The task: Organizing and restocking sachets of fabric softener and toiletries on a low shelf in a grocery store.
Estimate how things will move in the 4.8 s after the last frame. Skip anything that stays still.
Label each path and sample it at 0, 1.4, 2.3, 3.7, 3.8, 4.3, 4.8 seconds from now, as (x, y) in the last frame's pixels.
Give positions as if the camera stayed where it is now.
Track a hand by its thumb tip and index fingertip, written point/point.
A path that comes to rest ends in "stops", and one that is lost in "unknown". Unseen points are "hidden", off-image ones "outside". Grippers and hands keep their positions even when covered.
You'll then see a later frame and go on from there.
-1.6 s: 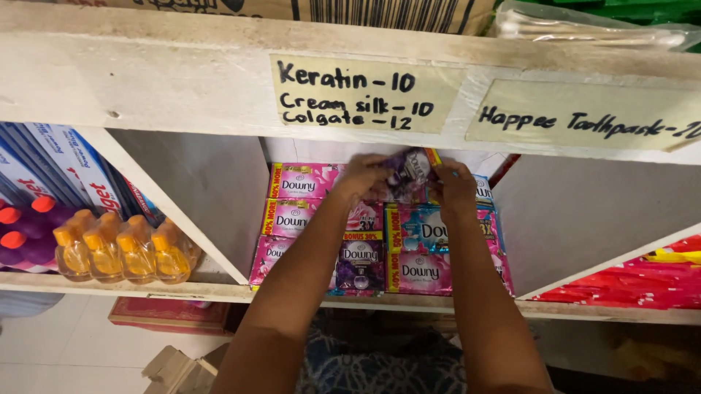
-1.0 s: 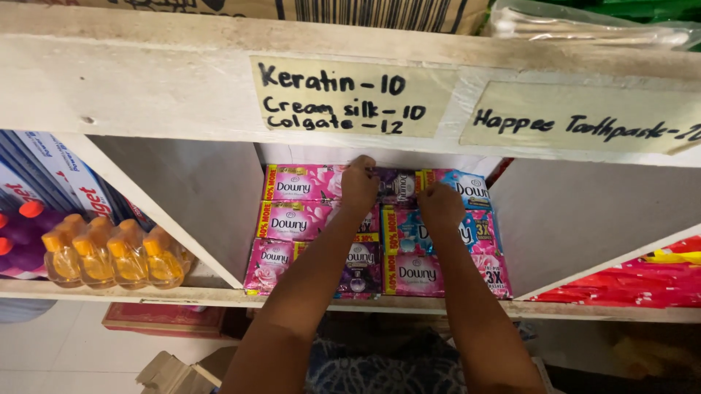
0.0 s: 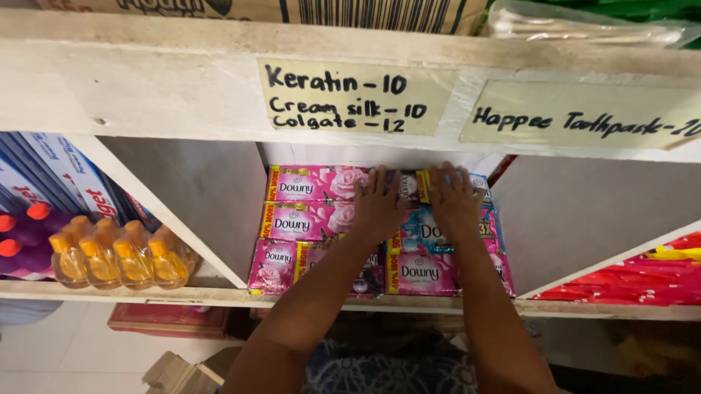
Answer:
left hand: (403, 200)/(395, 171) outside outside outside outside outside outside
right hand: (428, 190)/(432, 169) (326, 275)/(322, 258) outside outside outside outside outside

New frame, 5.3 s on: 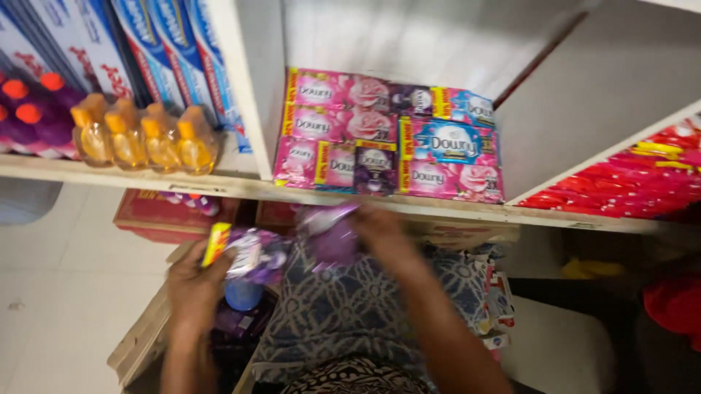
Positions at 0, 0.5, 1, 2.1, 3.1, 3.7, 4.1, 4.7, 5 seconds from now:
purple Downy sachet: (248, 253) (370, 209) (375, 200) (349, 198) (336, 211) (353, 256) (343, 218) (372, 162) (392, 120)
purple Downy sachet: (330, 235) (439, 164) (444, 165) (444, 165) (444, 165) (444, 165) (444, 165) (447, 161) (446, 155)
left hand: (233, 253)/(230, 240) (355, 197)/(354, 188) (362, 188)/(367, 182) (323, 221)/(343, 189) (323, 196)/(333, 166) (330, 204)/(367, 179) (314, 198)/(341, 198) (361, 156)/(360, 148) (383, 112)/(383, 110)
right hand: (352, 226)/(343, 216) (450, 155)/(454, 145) (426, 189)/(416, 184) (320, 240)/(329, 196) (308, 281)/(320, 229) (317, 208)/(337, 162) (344, 248)/(353, 209) (438, 169)/(465, 151) (429, 172)/(465, 143)

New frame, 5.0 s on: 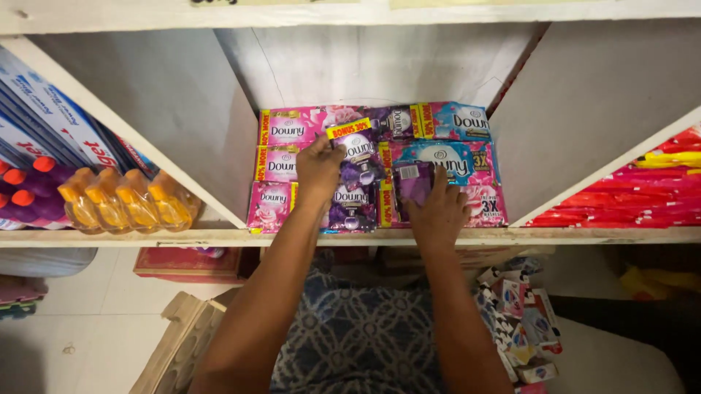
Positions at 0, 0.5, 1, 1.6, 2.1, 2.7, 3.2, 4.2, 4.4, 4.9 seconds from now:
purple Downy sachet: (357, 153) (364, 153) (361, 157) (396, 204) (398, 197) (399, 204) (410, 204) (397, 204) stops
purple Downy sachet: (415, 186) (407, 190) (495, 173) (491, 218) (468, 191) (471, 178) (473, 176) (481, 242) (480, 229) (318, 264)
left hand: (345, 147)/(344, 145) (354, 145)/(355, 139) (349, 150)/(350, 143) (387, 191)/(386, 180) (382, 180)/(380, 174) (381, 192)/(377, 164) (422, 208)/(419, 174) (459, 178)/(457, 147) (454, 175)/(452, 142) (301, 229)/(341, 209)
right hand: (407, 201)/(441, 167) (418, 188)/(429, 185) (509, 179)/(509, 180) (508, 215)/(510, 215) (484, 192)/(484, 191) (483, 178)/(482, 172) (488, 177)/(489, 175) (497, 245)/(499, 245) (496, 235)/(495, 237) (333, 294)/(330, 257)

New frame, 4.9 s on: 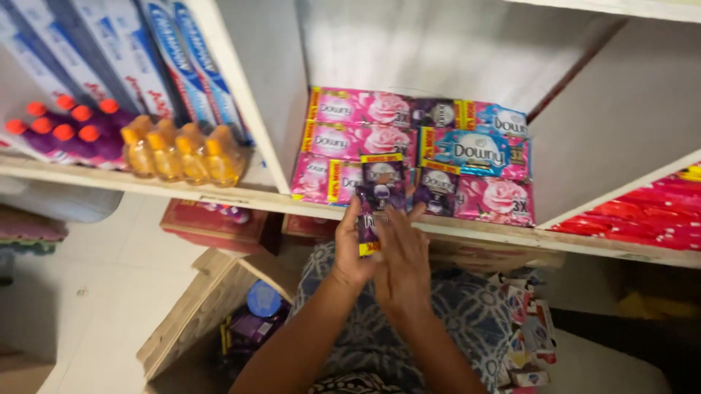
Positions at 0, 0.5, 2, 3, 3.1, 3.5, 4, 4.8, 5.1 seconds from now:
purple Downy sachet: (376, 221) (363, 235) hidden (423, 236) (438, 232) (458, 214) (440, 219) (503, 226) (502, 230)
left hand: (351, 193)/(392, 179) (346, 212)/(386, 197) (355, 232)/(388, 219) (410, 223)/(410, 225) (425, 219)/(425, 220) (439, 211)/(446, 204) (417, 209)/(421, 210) (467, 199)/(476, 179) (472, 177)/(476, 158)
right hand: (378, 255)/(381, 220) (348, 206)/(371, 166) (356, 241)/(366, 209) (445, 236)/(439, 233) (463, 229)/(457, 228) (477, 225)/(476, 221) (459, 242)/(460, 241) (530, 220)/(532, 210) (524, 223)/(525, 217)

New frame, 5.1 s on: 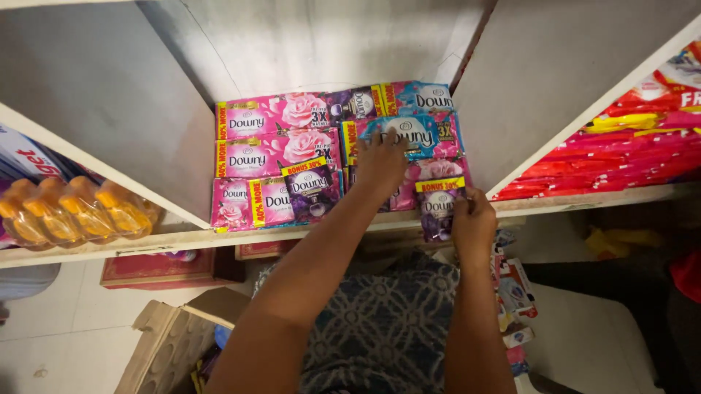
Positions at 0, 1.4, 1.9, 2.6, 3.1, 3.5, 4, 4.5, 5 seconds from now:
purple Downy sachet: (441, 209) (404, 178) stops
left hand: (402, 162)/(403, 141) (380, 220)/(368, 158) (380, 215)/(377, 165) (310, 227)/(281, 167) (312, 225)/(308, 175) (326, 190)/(315, 153) (342, 170)/(334, 141) (333, 167)/(325, 139) (338, 200)/(328, 168)
right hand: (461, 198)/(461, 191) (421, 166)/(430, 155) (387, 180)/(390, 157) (335, 211)/(331, 181) (332, 224)/(329, 194) (361, 189)/(359, 171) (351, 178)/(354, 150) (368, 171)/(371, 143) (394, 178)/(399, 154)

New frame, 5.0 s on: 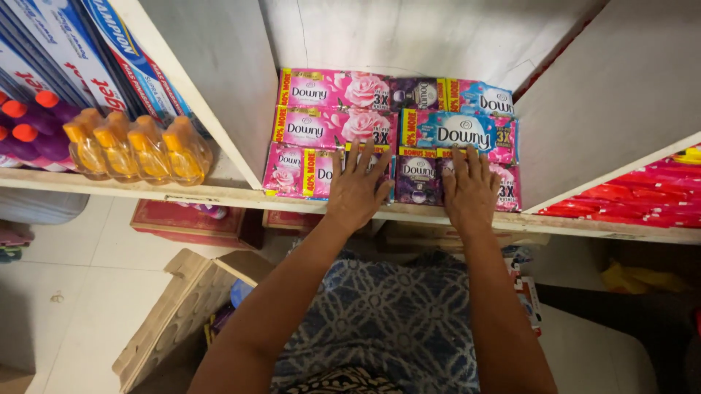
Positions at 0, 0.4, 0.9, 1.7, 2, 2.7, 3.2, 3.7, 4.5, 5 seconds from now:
left hand: (392, 182)/(389, 150) (389, 179)/(388, 151) (388, 180)/(387, 152) (403, 204)/(409, 166) (404, 202)/(411, 164) (422, 204)/(427, 156) (446, 207)/(451, 151) (448, 140)/(435, 108) (448, 123)/(444, 94) (463, 181)/(467, 130)
right hand: (448, 172)/(457, 148) (431, 173)/(434, 147) (405, 181)/(405, 158) (418, 199)/(416, 183) (418, 204)/(418, 182) (457, 160)/(457, 145) (465, 120)/(469, 113) (465, 118)/(469, 97) (471, 114)/(478, 93) (522, 185)/(524, 171)

